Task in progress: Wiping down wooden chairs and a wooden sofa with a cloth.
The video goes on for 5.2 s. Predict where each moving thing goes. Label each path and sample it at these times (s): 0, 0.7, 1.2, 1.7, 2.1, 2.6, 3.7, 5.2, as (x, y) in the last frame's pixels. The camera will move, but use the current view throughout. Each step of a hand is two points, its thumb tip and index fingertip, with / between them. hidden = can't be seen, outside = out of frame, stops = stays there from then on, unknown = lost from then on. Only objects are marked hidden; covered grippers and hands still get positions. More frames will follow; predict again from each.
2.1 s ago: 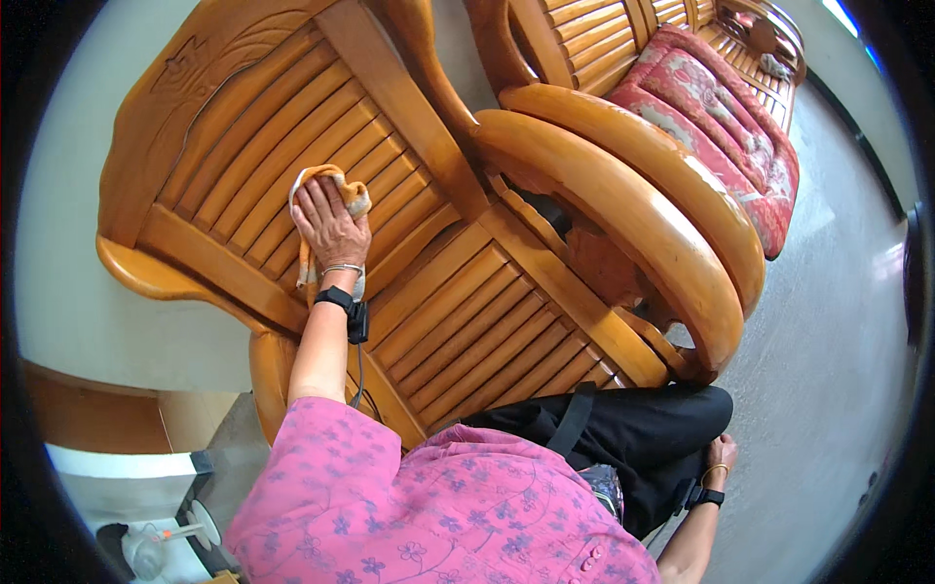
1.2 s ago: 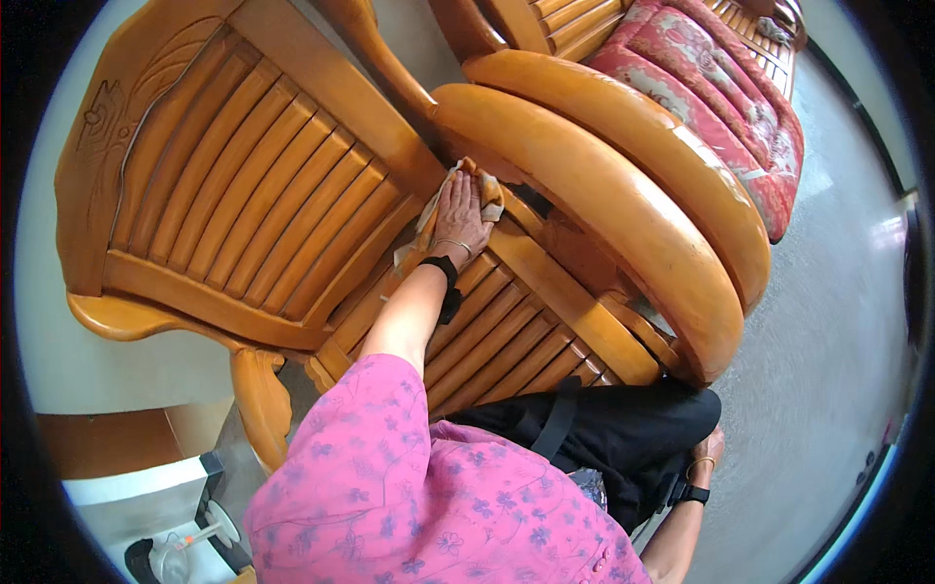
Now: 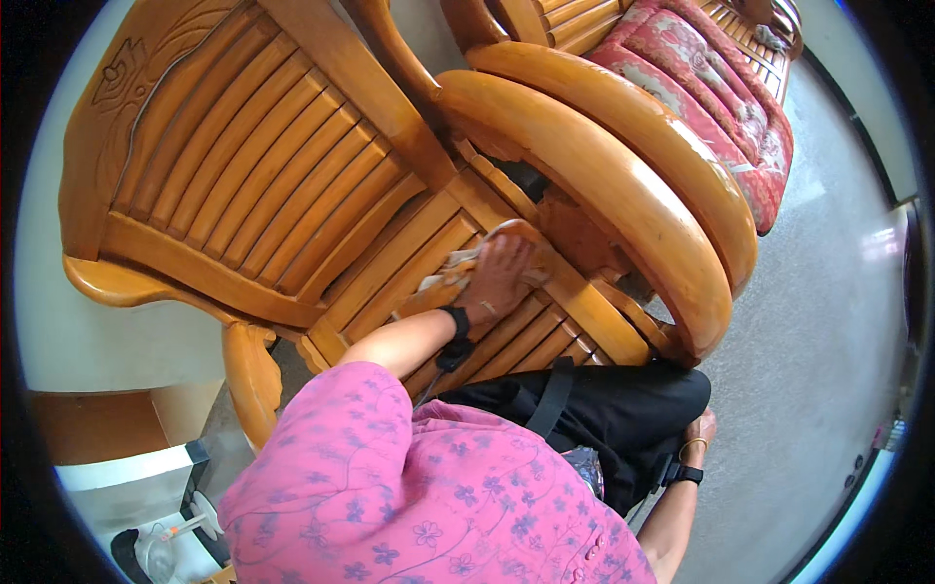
orange and white cloth: (494, 257) (509, 259) (568, 311) (584, 306) (602, 328) (588, 270) (604, 270) (545, 215)
left hand: (522, 281)/(525, 246) (539, 281)/(543, 243) (578, 339)/(605, 308) (610, 320)/(608, 289) (601, 335)/(615, 316) (602, 300)/(622, 285) (615, 294)/(635, 267) (553, 199)/(550, 180)

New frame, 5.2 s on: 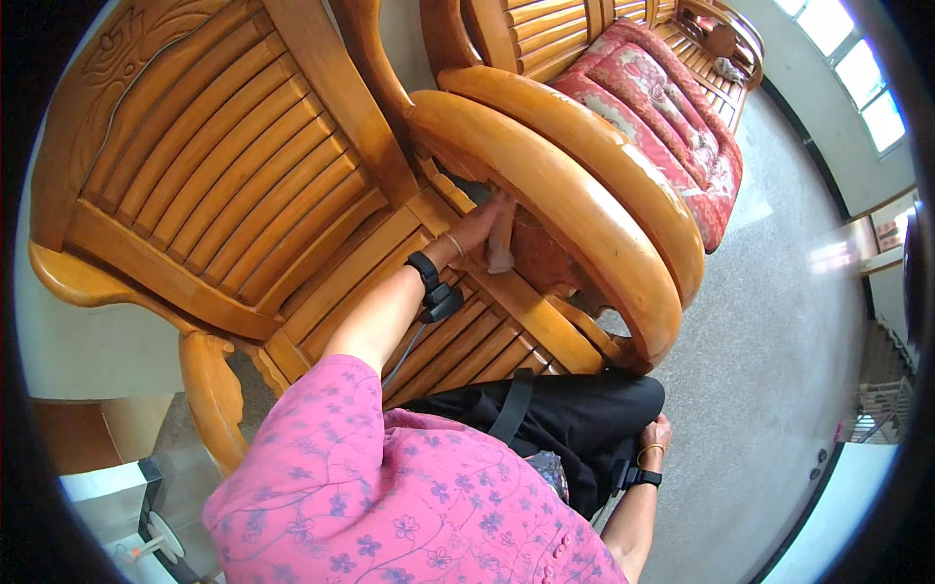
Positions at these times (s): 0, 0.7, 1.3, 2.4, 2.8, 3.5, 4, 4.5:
orange and white cloth: (500, 234) (447, 217) (465, 262) (615, 214) (464, 98) (617, 215) (616, 215) (494, 108)
left hand: (509, 218)/(506, 201) (449, 187)/(436, 179) (466, 284)/(456, 267) (594, 212)/(594, 185) (460, 88)/(449, 81) (617, 249)/(616, 210) (618, 202)/(610, 174) (485, 91)/(469, 86)

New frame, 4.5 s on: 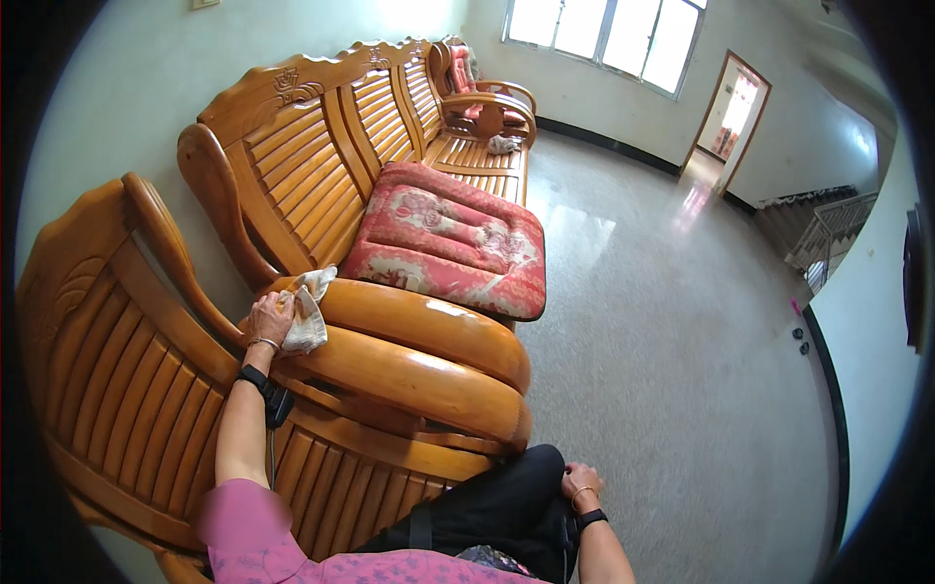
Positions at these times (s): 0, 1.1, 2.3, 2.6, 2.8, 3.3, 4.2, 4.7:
orange and white cloth: (302, 310) (332, 328) (334, 326) (337, 325) (339, 328) (338, 326) stops
left hand: (290, 300)/(279, 299) (342, 311)/(329, 309) (337, 313)/(323, 309) (341, 313)/(326, 307) (343, 313)/(330, 310) (339, 310)/(326, 305) stops

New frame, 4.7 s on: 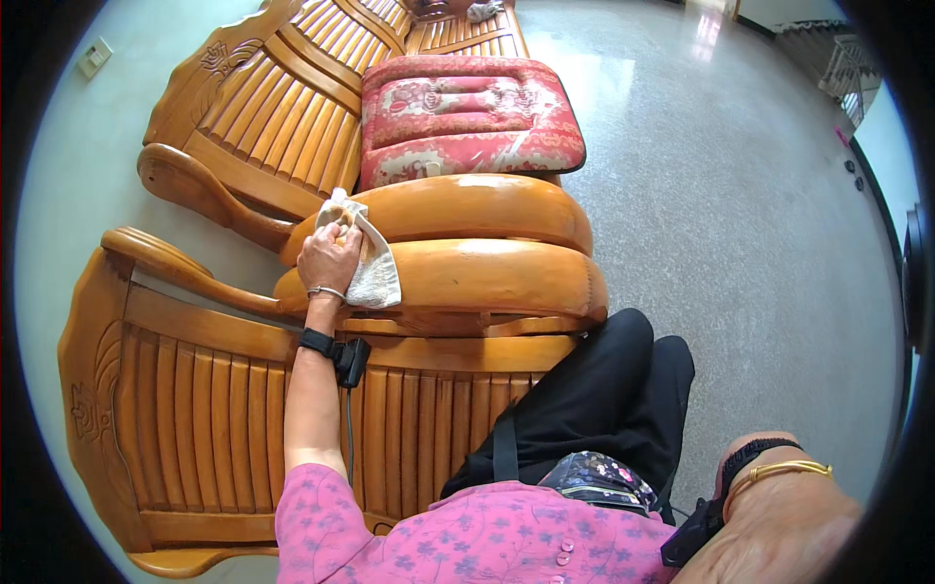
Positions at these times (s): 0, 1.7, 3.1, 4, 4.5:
orange and white cloth: (359, 250) (367, 250) (103, 399) (131, 284) (245, 353)
left hand: (357, 228)/(341, 232) (369, 238)/(349, 233) (90, 401)/(82, 421) (150, 286)/(131, 259) (247, 349)/(242, 336)

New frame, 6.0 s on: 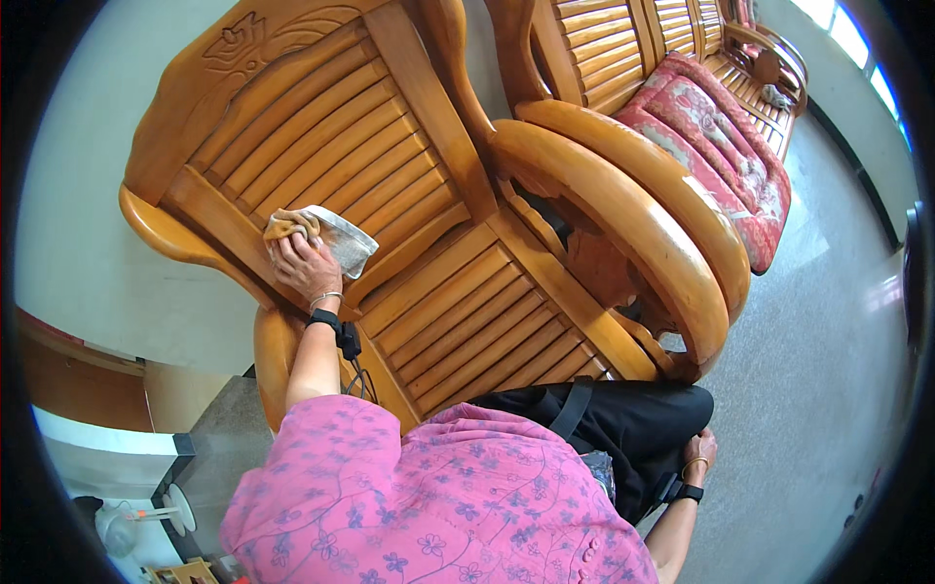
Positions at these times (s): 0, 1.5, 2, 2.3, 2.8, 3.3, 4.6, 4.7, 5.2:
orange and white cloth: (321, 238) (451, 235) (464, 243) (442, 260) (378, 327) (476, 303) (530, 300) stops
left hand: (314, 238)/(297, 231) (471, 252)/(474, 228) (484, 263)/(490, 240) (467, 284)/(456, 251) (408, 316)/(374, 288) (506, 318)/(498, 294) (563, 316)/(560, 293) stops

